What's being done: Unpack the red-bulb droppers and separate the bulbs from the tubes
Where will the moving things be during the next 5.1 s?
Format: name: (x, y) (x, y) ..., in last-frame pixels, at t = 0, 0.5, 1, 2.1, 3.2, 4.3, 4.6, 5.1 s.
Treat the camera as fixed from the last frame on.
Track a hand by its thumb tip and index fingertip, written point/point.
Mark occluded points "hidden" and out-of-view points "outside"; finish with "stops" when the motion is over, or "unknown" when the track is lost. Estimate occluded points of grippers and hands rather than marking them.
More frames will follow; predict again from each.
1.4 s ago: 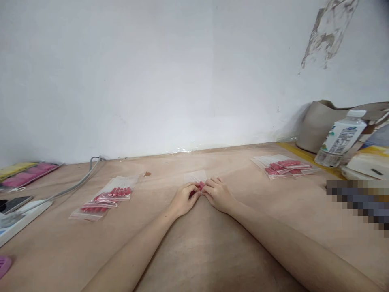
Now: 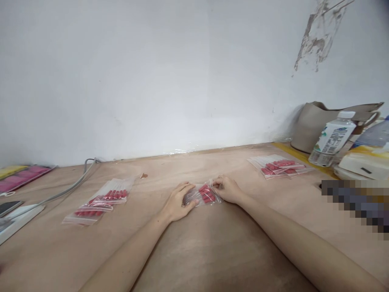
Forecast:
clear zip bag: (201, 195) (198, 193) (196, 192) (192, 187) (193, 187) (194, 194) (194, 199) (193, 202)
bunch of three red-bulb droppers: hidden hidden (207, 190) (229, 174) (222, 182) (220, 178) stops
pair of red-bulb droppers: hidden hidden hidden (196, 190) (197, 190) (199, 196) (199, 202) (205, 205)
left hand: (196, 200)/(196, 186) (195, 197)/(198, 189) (194, 196)/(197, 187) (186, 190)/(188, 186) (187, 192)/(188, 186) (192, 200)/(196, 194) (191, 206)/(196, 195) (193, 212)/(196, 195)
right hand: (212, 187)/(212, 190) (210, 192)/(208, 189) (206, 192)/(208, 190) (227, 177)/(226, 172) (221, 187)/(216, 182) (215, 191)/(210, 189) (205, 206)/(202, 200) (208, 212)/(208, 205)

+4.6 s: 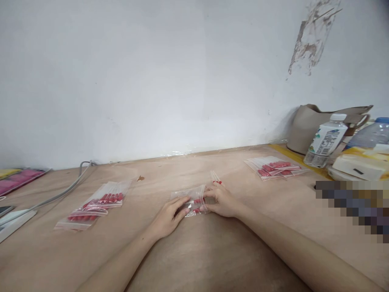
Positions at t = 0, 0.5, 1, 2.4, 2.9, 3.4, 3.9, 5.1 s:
clear zip bag: (190, 202) (189, 205) (189, 205) (157, 200) (142, 202) (142, 202) (142, 202) (136, 202)
pair of red-bulb droppers: (196, 205) (202, 207) (203, 202) (206, 180) (207, 184) (208, 184) (205, 185) (203, 184)
left hand: (188, 209)/(193, 198) (190, 215)/(192, 197) (189, 217)/(190, 195) (177, 205)/(179, 193) (172, 189)/(170, 185) (209, 191)/(205, 176) (207, 192)/(207, 183) (159, 201)/(156, 190)
right hand: (202, 209)/(199, 203) (205, 215)/(204, 208) (203, 207)/(204, 205) (206, 190)/(205, 192) (220, 179)/(220, 176) (214, 191)/(216, 184) (210, 191)/(212, 182) (212, 196)/(210, 195)

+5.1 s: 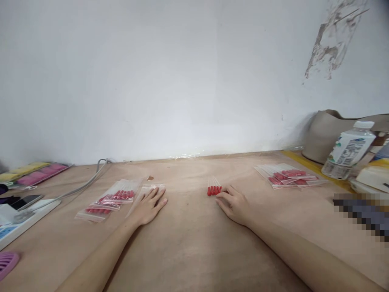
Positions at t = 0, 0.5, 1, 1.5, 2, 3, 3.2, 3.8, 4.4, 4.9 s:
clear zip bag: (122, 191) (122, 190) (128, 174) (191, 192) (190, 190) (189, 190) (189, 190) (188, 196) (197, 211) (196, 213)
left hand: (167, 201)/(164, 190) (130, 204)/(135, 194) (139, 174)/(140, 170) (198, 206)/(197, 199) (194, 197)/(196, 202) (195, 203)/(198, 207) (194, 202)/(196, 206) (185, 196)/(187, 200) (194, 220)/(198, 208) (195, 220)/(198, 209)
right hand: (219, 200)/(217, 199) (222, 201)/(219, 201) (222, 200)/(218, 200) (222, 200)/(219, 200) (205, 202)/(205, 203) (200, 202)/(200, 206) (198, 203)/(198, 206) (199, 210)/(199, 214) (214, 208)/(212, 209) (210, 212)/(207, 208)

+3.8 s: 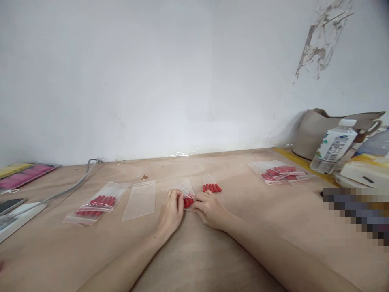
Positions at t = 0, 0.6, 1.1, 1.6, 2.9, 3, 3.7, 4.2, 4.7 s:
clear zip bag: (184, 195) (192, 208) (192, 211) (190, 210) (190, 214) (186, 218) stops
bunch of three red-bulb droppers: hidden hidden hidden (198, 206) (218, 171) (209, 172) (198, 187) (196, 190) (194, 190)
left hand: (181, 194)/(183, 198) (190, 218)/(194, 206) (190, 218)/(194, 207) (190, 217)/(194, 203) (187, 203)/(190, 198) (187, 189)/(188, 188) (199, 182)/(195, 178) (199, 184)/(192, 180) (194, 186)/(190, 179)
right hand: (195, 207)/(195, 212) (209, 205)/(208, 206) (205, 209)/(203, 205) (199, 207)/(199, 202) (223, 168)/(223, 166) (212, 171)/(209, 171) (209, 179)/(207, 181) (214, 186)/(215, 181) (215, 186)/(215, 182)

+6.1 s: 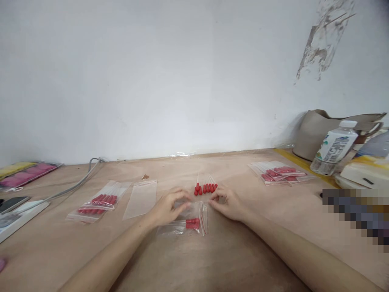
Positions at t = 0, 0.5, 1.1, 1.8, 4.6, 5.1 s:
clear zip bag: (185, 220) (186, 219) (186, 218) (178, 221) (135, 196) (135, 196)
clear zip bag of red-bulb droppers: (108, 195) (108, 195) (108, 195) (108, 195) (140, 182) (176, 206)
pair of red-bulb droppers: (190, 224) (190, 224) (200, 217) (231, 171) (220, 185) (220, 185)
left hand: (191, 203)/(194, 202) (189, 228)/(196, 208) (187, 229)/(193, 208) (190, 233)/(202, 222) (140, 185)/(144, 178) (175, 207)/(170, 193)
right hand: (211, 201)/(211, 203) (201, 228)/(199, 226) (203, 220)/(205, 215) (236, 171)/(235, 167) (223, 192)/(218, 191) (203, 213)/(200, 211)

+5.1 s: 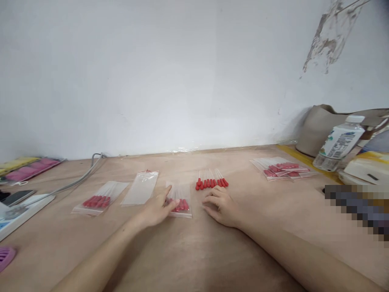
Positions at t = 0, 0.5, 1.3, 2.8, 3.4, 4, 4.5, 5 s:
clear zip bag of red-bulb droppers: (179, 200) (179, 201) (179, 200) (178, 201) (185, 208) (192, 208) stops
left hand: (178, 201)/(172, 187) (187, 218)/(183, 221) (189, 209)/(190, 217) (190, 205)/(190, 211) (186, 215)/(192, 200) (188, 215)/(191, 198) (190, 214)/(192, 198) (192, 215)/(195, 201)
right hand: (205, 207)/(203, 205) (198, 215)/(197, 213) (197, 212)/(198, 208) (196, 214)/(194, 217) (203, 208)/(201, 210) (206, 201)/(198, 200) (204, 217)/(201, 207) (200, 211)/(202, 205)

